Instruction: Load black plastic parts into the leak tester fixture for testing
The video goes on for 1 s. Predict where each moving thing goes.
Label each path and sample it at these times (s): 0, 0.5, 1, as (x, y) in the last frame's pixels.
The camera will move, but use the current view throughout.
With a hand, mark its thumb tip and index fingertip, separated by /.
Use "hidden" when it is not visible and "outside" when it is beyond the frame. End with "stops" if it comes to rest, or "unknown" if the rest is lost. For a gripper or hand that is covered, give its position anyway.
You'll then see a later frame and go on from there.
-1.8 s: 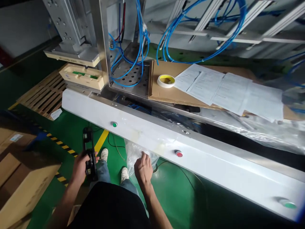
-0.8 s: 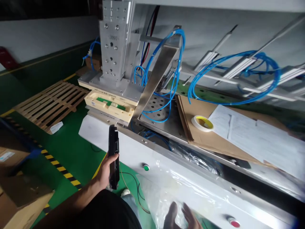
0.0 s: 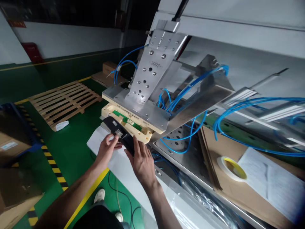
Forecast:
black plastic switch panel: (120, 134) (125, 117) (125, 118)
left hand: (119, 135)/(117, 136) (114, 113)/(115, 107) (113, 114)/(114, 109)
right hand: (126, 148)/(132, 134) (129, 120)/(135, 117) (133, 122)/(137, 125)

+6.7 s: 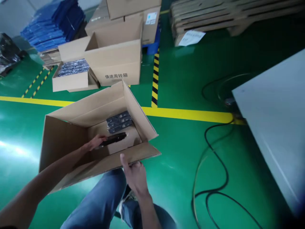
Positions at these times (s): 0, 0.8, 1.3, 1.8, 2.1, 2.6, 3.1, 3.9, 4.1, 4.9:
black plastic switch panel: (112, 139) outside outside outside outside outside outside outside outside outside
clear plastic sleeve bag: (113, 139) outside outside hidden hidden outside outside outside outside outside
open cardboard box: (95, 137) (36, 171) stops
left hand: (109, 136)/(107, 142) outside outside outside outside outside outside outside outside outside
right hand: (121, 153)/(122, 167) outside unknown

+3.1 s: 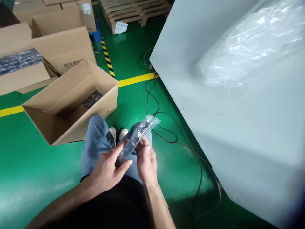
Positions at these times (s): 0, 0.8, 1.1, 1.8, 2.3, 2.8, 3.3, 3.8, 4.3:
black plastic switch panel: (134, 140) (107, 121) (105, 122) (110, 133) (107, 138) (108, 141) (103, 131) (111, 137) (107, 131)
clear plastic sleeve bag: (137, 137) (107, 123) (105, 124) (110, 134) (107, 138) (108, 143) (103, 132) (111, 136) (107, 131)
left hand: (130, 160)/(128, 140) (94, 113)/(118, 124) (92, 114)/(115, 117) (105, 128)/(120, 123) (102, 133)/(121, 126) (104, 130)/(120, 123) (105, 131)/(115, 120) (117, 139)/(124, 139) unknown
right hand: (142, 144)/(136, 130) (116, 166)/(122, 149) (120, 159)/(119, 152) (113, 160)/(114, 147) (114, 161)/(117, 151) (114, 159)/(113, 149) (120, 154)/(119, 146) (123, 147)/(120, 147) (122, 146)/(124, 142)

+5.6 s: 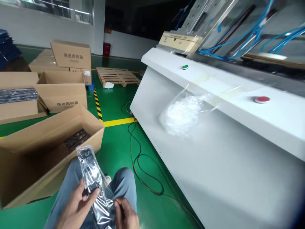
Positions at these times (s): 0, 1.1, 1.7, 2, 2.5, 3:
black plastic switch panel: (94, 181) (99, 201) (102, 203) (104, 193) (95, 186) (88, 167)
clear plastic sleeve bag: (97, 188) (100, 213) (102, 220) (104, 207) (106, 187) (101, 167)
left hand: (99, 184)/(99, 178) (101, 207)/(105, 185) (99, 220)/(104, 200) (109, 205)/(104, 189) (96, 188)/(99, 190) (93, 179)/(88, 167)
right hand: (115, 199)/(111, 201) (114, 183)/(111, 189) (119, 170)/(115, 181) (125, 175)/(119, 178) (132, 172)/(126, 168) (95, 203)/(100, 192)

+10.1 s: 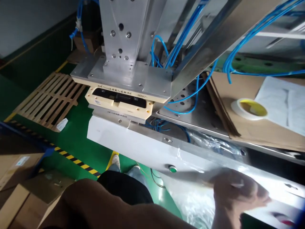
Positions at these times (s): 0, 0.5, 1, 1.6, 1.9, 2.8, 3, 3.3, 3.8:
black plastic switch panel: (119, 97) (119, 97) (121, 100) (114, 97) (122, 101) (123, 101) (123, 101) (123, 101) (127, 100)
right hand: (224, 168)/(231, 175) (223, 178)/(236, 177) (216, 178)/(232, 178) (139, 140)/(140, 137) stops

